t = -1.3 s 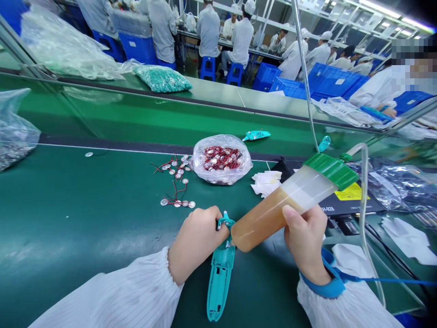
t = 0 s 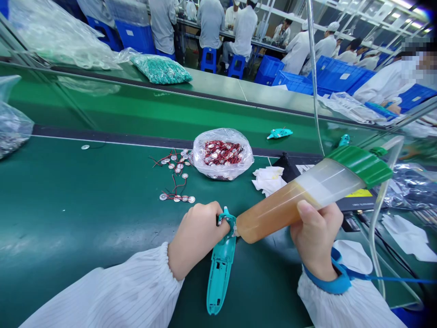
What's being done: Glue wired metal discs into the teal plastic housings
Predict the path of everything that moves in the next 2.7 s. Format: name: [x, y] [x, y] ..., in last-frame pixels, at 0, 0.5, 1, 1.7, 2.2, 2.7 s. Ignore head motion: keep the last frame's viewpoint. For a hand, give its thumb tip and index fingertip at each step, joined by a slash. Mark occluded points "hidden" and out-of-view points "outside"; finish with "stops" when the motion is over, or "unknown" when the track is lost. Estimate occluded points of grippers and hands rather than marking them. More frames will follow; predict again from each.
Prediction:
large amber glue syringe with green cap: [311, 194] [312, 196] [314, 197] [319, 200] [330, 218] hidden
right hand: [298, 201]/[296, 194] [294, 204]/[294, 197] [291, 209]/[289, 199] [288, 217]/[292, 201] [294, 236]/[295, 199] unknown

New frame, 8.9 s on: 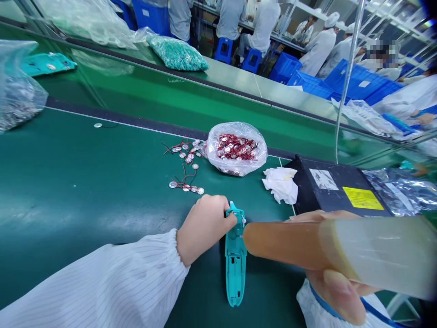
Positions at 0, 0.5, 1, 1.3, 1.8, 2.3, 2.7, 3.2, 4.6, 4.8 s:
large amber glue syringe with green cap: hidden hidden [402, 212] [430, 162] [333, 164] [339, 161] stops
teal plastic housing: [236, 255] [235, 256] [236, 256] [239, 253] [248, 224] [248, 227] [248, 227] [248, 227] [245, 221] [245, 221]
metal disc with red and black wires: hidden hidden hidden hidden hidden hidden hidden [189, 186] [240, 219] [240, 219]
left hand: [226, 215]/[222, 220] [227, 215]/[222, 220] [226, 214]/[222, 221] [229, 212]/[223, 219] [235, 203]/[228, 195] [189, 172]/[192, 177] [199, 190]/[201, 194] [217, 171]/[220, 168] [231, 199]/[237, 198] [230, 199]/[236, 198]

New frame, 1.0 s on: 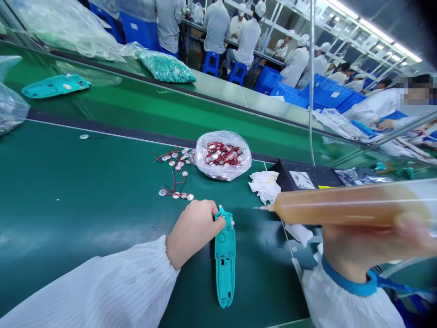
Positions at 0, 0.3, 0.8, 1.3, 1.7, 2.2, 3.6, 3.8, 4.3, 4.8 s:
large amber glue syringe with green cap: [355, 204] [375, 162] [309, 167] [312, 164] stops
teal plastic housing: [225, 258] [228, 254] [236, 226] [236, 229] [236, 229] [236, 229] [233, 223] stops
metal disc with red and black wires: hidden hidden hidden hidden hidden [178, 192] [229, 222] stops
left hand: [216, 218]/[212, 225] [218, 217]/[213, 223] [224, 207]/[217, 200] [179, 180]/[182, 185] [188, 197]/[191, 201] [203, 178]/[206, 175] [219, 204]/[225, 203] stops
right hand: [377, 209]/[340, 205] [388, 157]/[375, 156] [316, 154]/[314, 171] [325, 167]/[326, 191] [309, 215]/[316, 244] [247, 234]/[250, 205] [239, 219]/[234, 226] [240, 220]/[232, 225] [242, 229]/[230, 225] [241, 229]/[228, 225]

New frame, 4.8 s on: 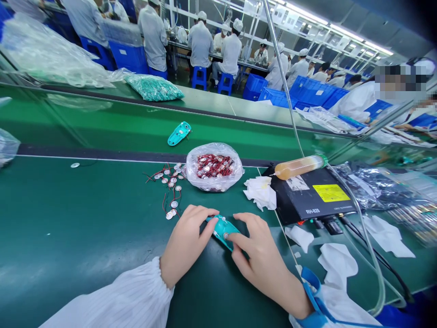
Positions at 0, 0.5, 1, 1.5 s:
teal plastic housing: [229, 236] [234, 237] [233, 238] [230, 246]
left hand: [215, 217]/[221, 217] [215, 217]/[221, 214] [228, 233]/[223, 212] [232, 243]/[218, 240]
right hand: [239, 242]/[226, 240] [241, 250]/[238, 227] [253, 251]/[245, 240] [249, 255]/[241, 246]

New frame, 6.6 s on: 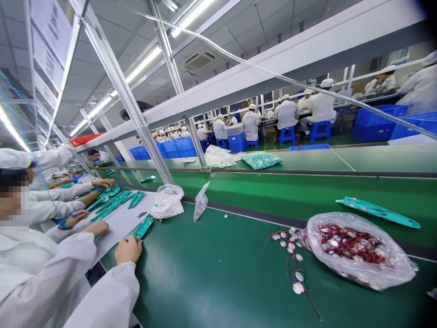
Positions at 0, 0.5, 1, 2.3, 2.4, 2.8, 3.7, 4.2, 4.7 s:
teal plastic housing: [142, 229] [175, 244] outside outside outside outside outside outside outside
left hand: [144, 238]/[139, 237] [170, 258]/[171, 247] outside outside outside outside outside outside outside

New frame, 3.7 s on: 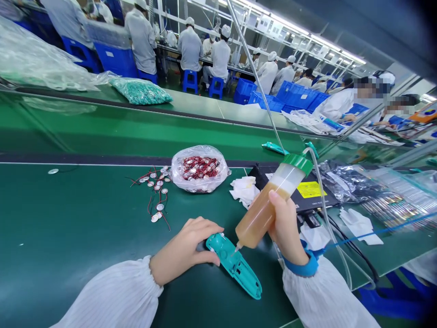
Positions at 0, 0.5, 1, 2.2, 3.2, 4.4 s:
right hand: [269, 189]/[265, 191] [257, 194]/[257, 194] [256, 193]/[256, 190] [259, 194]/[260, 193] [260, 198]/[258, 195] [261, 206]/[257, 203]

